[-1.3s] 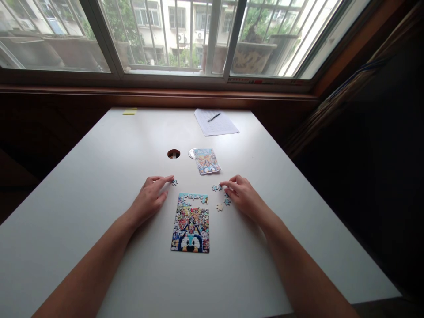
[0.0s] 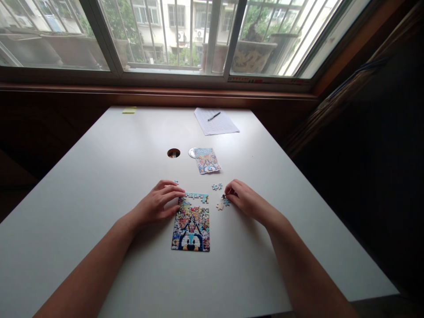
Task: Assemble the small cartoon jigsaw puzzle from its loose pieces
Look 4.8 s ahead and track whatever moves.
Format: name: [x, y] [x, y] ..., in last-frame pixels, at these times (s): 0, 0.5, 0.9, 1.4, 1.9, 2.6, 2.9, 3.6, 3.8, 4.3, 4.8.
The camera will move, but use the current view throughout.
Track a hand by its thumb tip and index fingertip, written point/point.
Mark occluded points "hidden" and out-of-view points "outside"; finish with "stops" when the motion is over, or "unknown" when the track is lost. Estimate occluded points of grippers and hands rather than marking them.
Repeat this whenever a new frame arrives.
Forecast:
blue-purple jigsaw piece: [225, 196] [213, 194] [193, 198] [188, 199] [190, 195] [228, 191] [230, 194] hidden hidden hidden [228, 194]
left hand: [178, 206]/[187, 197] [179, 207]/[188, 197] [180, 206]/[188, 196] [180, 207]/[186, 198] [181, 207]/[184, 202] [178, 203]/[183, 198] [177, 199]/[182, 195] [176, 199]/[182, 195] [176, 198]/[182, 194] [176, 197]/[182, 194] [171, 191]/[178, 189]
right hand: [230, 196]/[227, 196] [219, 194]/[219, 194] [199, 197]/[197, 197] [194, 198]/[192, 197] [195, 195]/[191, 195] [232, 191]/[231, 191] [233, 195]/[232, 195] [222, 202]/[219, 202] [224, 195]/[220, 197] [226, 203]/[221, 198] [230, 207]/[224, 201]

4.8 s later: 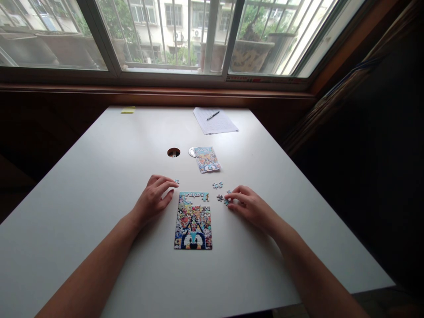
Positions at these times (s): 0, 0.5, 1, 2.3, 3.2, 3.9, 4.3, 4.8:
blue jigsaw piece: [227, 202] [224, 206] [220, 210] stops
light blue patterned jigsaw piece: [176, 182] [176, 182] [174, 187] stops
left hand: [171, 191]/[178, 188] [171, 191]/[177, 178] [172, 190]/[177, 182] [169, 192]/[173, 189] [171, 192]/[169, 191] [170, 192]/[171, 191] [169, 192]/[170, 191] [173, 190]/[174, 189]
right hand: [231, 205]/[225, 200] [225, 207]/[222, 205] [223, 213]/[223, 210] [223, 215]/[221, 210] [223, 214]/[221, 209] [223, 214]/[221, 209] [224, 212]/[222, 209] [225, 210]/[221, 209]

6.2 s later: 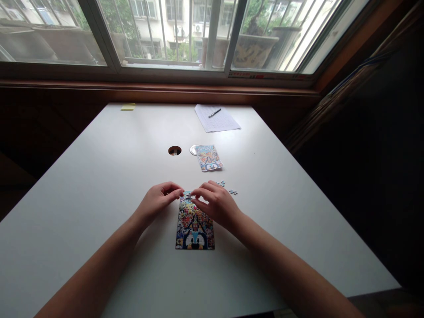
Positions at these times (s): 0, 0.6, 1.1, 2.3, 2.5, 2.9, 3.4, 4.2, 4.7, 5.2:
left hand: [184, 193]/[184, 194] [181, 199]/[186, 199] [182, 200]/[187, 199] [178, 199]/[184, 198] [177, 198]/[183, 196] [180, 203]/[191, 197] [179, 204]/[190, 198] [175, 195]/[183, 194] stops
right hand: [194, 199]/[192, 197] [195, 200]/[195, 198] [194, 200]/[194, 197] [211, 193]/[206, 193] [218, 189]/[212, 188] [225, 189]/[222, 191] [232, 188]/[227, 185] [219, 189]/[215, 188] [219, 191]/[216, 190] [220, 190]/[214, 187]

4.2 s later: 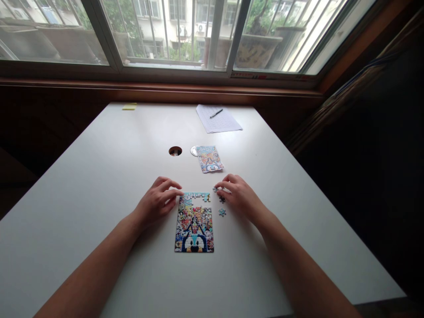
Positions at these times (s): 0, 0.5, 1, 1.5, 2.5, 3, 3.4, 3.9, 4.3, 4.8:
pale turquoise jigsaw piece: [216, 189] [216, 192] [216, 192] [215, 193] [214, 194] [212, 195] [196, 199] stops
left hand: [175, 196]/[183, 195] [175, 197]/[184, 196] [175, 197]/[184, 197] [175, 198]/[187, 197] [177, 199]/[187, 199] [178, 200]/[188, 199] [179, 200]/[189, 199] [179, 202]/[192, 200] [182, 206]/[194, 203] [182, 205]/[194, 202]
right hand: [219, 191]/[215, 189] [219, 193]/[217, 192] [220, 192]/[215, 189] [219, 193]/[216, 193] [218, 195]/[216, 193] [217, 194]/[215, 193] [201, 197]/[200, 197] [199, 197]/[199, 198] [201, 198]/[200, 198] [199, 202]/[197, 201]

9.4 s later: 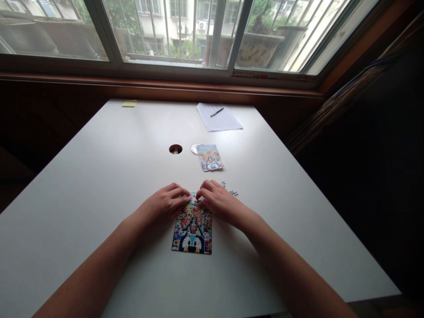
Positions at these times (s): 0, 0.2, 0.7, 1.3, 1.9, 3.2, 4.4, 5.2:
right hand: [200, 203]/[198, 199] [200, 203]/[199, 200] [200, 196]/[199, 197] [197, 197]/[197, 199] [197, 198]/[199, 199] [200, 200]/[200, 199] [204, 201]/[204, 197] [208, 202]/[210, 198]

